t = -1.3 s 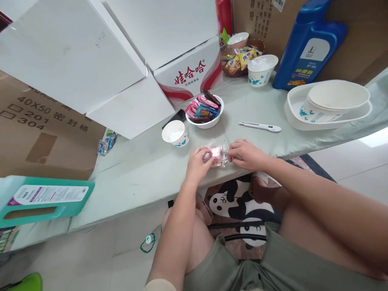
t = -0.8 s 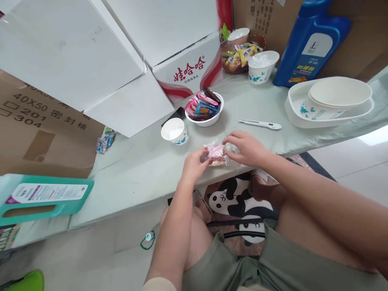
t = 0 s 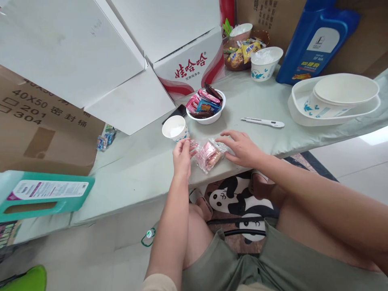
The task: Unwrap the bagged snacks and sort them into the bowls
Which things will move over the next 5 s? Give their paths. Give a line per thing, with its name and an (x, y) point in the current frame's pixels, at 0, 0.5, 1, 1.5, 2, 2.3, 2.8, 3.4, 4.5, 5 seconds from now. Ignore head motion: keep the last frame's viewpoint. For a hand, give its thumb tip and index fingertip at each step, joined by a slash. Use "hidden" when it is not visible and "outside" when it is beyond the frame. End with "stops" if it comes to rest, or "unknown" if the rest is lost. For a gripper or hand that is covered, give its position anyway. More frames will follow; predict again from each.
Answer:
clear plastic wrap: (207, 155) (205, 154) (222, 148) (219, 147) (222, 143) (221, 144) (219, 145) (214, 151) (216, 147) (225, 142)
pink snack packets: (210, 154) (204, 154) (218, 144) (221, 148) (221, 148) (221, 149) (217, 151) (217, 151) (239, 114) (206, 93)
left hand: (190, 140)/(192, 140) (209, 159)/(203, 148) (204, 144)/(197, 136) (199, 136)/(200, 140) (187, 151)/(188, 152) (207, 157)/(215, 142) (204, 163)/(203, 168) (196, 154)/(190, 146) (193, 141)/(192, 145) (203, 136)/(202, 140)
right hand: (225, 153)/(215, 142) (209, 145)/(205, 145) (222, 140)/(224, 142) (231, 135)/(233, 136) (245, 118)/(243, 110) (222, 149)/(218, 141) (218, 160)/(212, 142) (221, 160)/(213, 144) (234, 120)/(232, 118) (207, 102)/(203, 84)

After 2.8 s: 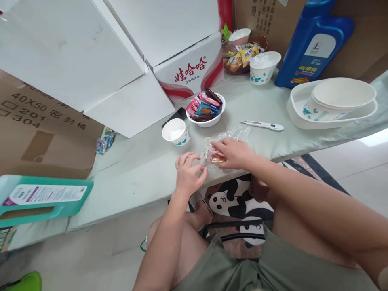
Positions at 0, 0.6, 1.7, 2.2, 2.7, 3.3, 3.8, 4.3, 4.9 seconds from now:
clear plastic wrap: (219, 149) (215, 154) (216, 151) (225, 146) (226, 144) (222, 143) (230, 134) (195, 146) (203, 151)
pink snack packets: (218, 154) (217, 155) (239, 118) (206, 97) (208, 102) (213, 99) stops
left hand: (204, 167)/(203, 172) (197, 157)/(191, 150) (194, 145)/(192, 148) (203, 140)/(202, 144) (204, 138)/(202, 142) (201, 137)/(200, 140) (206, 124)/(205, 127) (167, 144)/(163, 151) (169, 157)/(171, 162)
right hand: (218, 163)/(212, 145) (221, 163)/(214, 147) (234, 124)/(232, 122) (207, 106)/(203, 88) (206, 109)/(211, 88) (228, 120)/(227, 109) (234, 109)/(232, 98) (223, 120)/(225, 117) (228, 125)/(225, 135)

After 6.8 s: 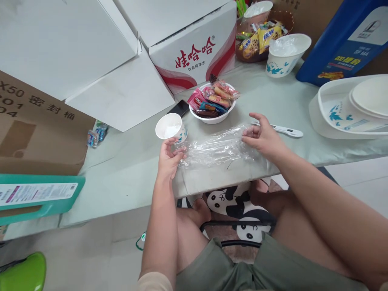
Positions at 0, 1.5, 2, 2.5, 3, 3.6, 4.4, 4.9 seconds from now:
clear plastic wrap: (215, 148) (221, 144) (224, 144) (224, 145) (226, 145) (217, 135) (222, 154) (218, 155)
left hand: (186, 153)/(174, 141) (195, 157)/(193, 151) (194, 152)/(196, 151) (184, 161)/(187, 160) (188, 147)/(188, 140) (189, 145)/(186, 147) (217, 154)/(215, 159) (209, 154)/(206, 149)
right hand: (240, 139)/(244, 120) (243, 137)/(242, 137) (247, 138)/(246, 137) (254, 136)/(251, 135) (254, 132)/(256, 134) (254, 120)/(242, 127) (226, 148)/(227, 147) (228, 148)/(226, 145)

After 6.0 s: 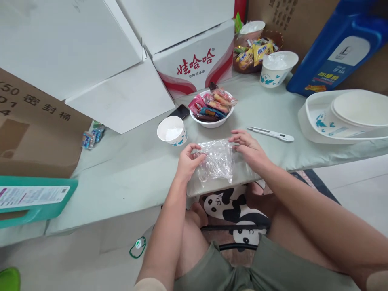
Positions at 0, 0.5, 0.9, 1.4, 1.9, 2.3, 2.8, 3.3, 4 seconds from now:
clear plastic wrap: (216, 159) (216, 162) (220, 150) (214, 145) (222, 155) (220, 159) (213, 163) (146, 137) (181, 132)
small paper cup with blue print: (172, 132) (172, 132) (172, 132) (172, 132) (172, 132) (172, 132) (172, 132) (172, 132) (186, 131)
left hand: (207, 154)/(201, 150) (209, 156)/(191, 135) (215, 154)/(211, 153) (207, 151)/(204, 148) (210, 155)/(208, 151) (211, 159)/(207, 154) (217, 167)/(216, 157) (145, 141)/(146, 135) (187, 142)/(186, 136)
right hand: (234, 148)/(229, 144) (223, 155)/(224, 137) (231, 141)/(232, 139) (224, 148)/(228, 148) (232, 153)/(226, 149) (235, 150)/(233, 155) (217, 167)/(216, 170) (214, 146)/(207, 145) (215, 126)/(216, 123)

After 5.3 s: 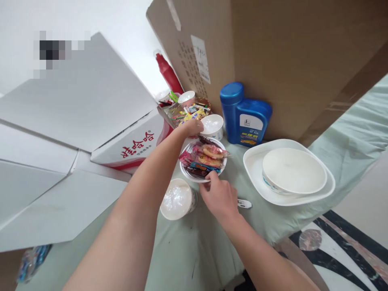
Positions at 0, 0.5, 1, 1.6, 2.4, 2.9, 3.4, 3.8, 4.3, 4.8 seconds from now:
clear plastic wrap: (176, 199) (176, 199) (176, 199) (183, 193) (195, 183) stops
pink snack packets: (212, 154) (212, 154) (221, 142) stops
round white bowl of snacks: (203, 160) (205, 158) (212, 148) stops
small paper cup with blue print: (178, 200) (178, 200) (178, 200) (184, 195) (196, 185) stops
large paper bowl with blue print: (294, 171) (294, 171) (294, 171) (294, 171) (294, 171) (294, 171) (294, 171) (299, 173) (307, 165) (316, 166)
right hand: (203, 182)/(206, 180) (205, 182)/(207, 179) (209, 177)/(210, 162) (202, 182)/(205, 159) (218, 179)/(219, 174) (192, 242)/(191, 237) (260, 224)/(258, 212) (296, 198)/(293, 188) (313, 185)/(311, 185) (322, 184)/(318, 174)

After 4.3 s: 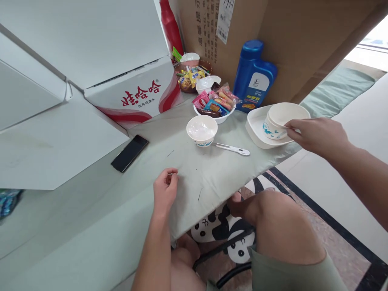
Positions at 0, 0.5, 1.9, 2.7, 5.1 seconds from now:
white rectangular tray: (273, 129) (273, 129) (208, 182) (147, 172) hidden
large paper bowl with blue print: (287, 116) (296, 110) (356, 129) hidden hidden
large paper bowl with blue print: (275, 129) (275, 129) (219, 168) (181, 153) hidden
wrapped bundle of blue snack packets: (8, 202) (8, 202) (8, 202) (8, 202) (12, 228)
left hand: (176, 174)/(177, 173) (175, 175)/(178, 173) (204, 219)/(208, 222) (139, 206)/(140, 203) (20, 277)/(29, 263)
right hand: (289, 129)/(286, 132) (296, 124)/(293, 122) (230, 181)/(226, 183) (195, 161)/(189, 159) outside/(14, 211)

